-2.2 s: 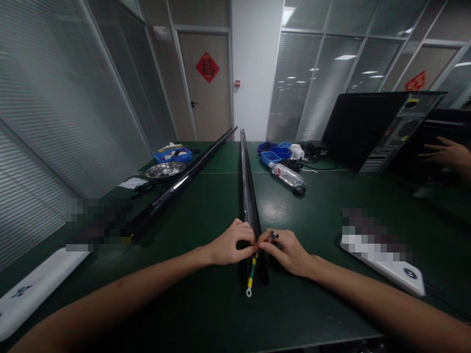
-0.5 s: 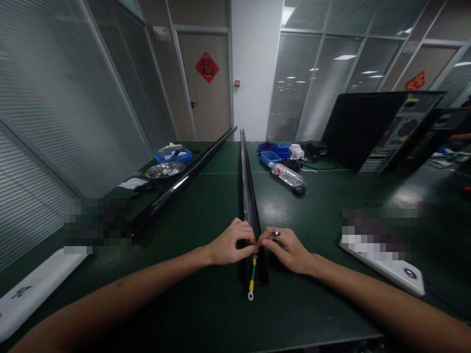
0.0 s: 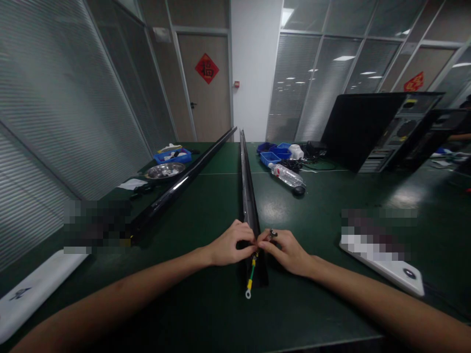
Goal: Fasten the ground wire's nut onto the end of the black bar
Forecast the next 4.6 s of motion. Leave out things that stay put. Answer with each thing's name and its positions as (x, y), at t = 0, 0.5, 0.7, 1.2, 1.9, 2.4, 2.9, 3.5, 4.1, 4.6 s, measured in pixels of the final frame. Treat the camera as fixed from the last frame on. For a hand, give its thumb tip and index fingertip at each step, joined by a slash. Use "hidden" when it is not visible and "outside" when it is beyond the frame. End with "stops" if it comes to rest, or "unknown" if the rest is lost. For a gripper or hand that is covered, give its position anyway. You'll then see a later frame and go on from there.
right hand: (260, 244)/(258, 249) (268, 237)/(259, 243) (267, 236)/(262, 245) (267, 238)/(261, 249) (265, 239)/(260, 251) (263, 238)/(259, 249) (262, 242)/(259, 249) (260, 250)/(259, 253) (264, 245)/(258, 251) (264, 240)/(259, 250)

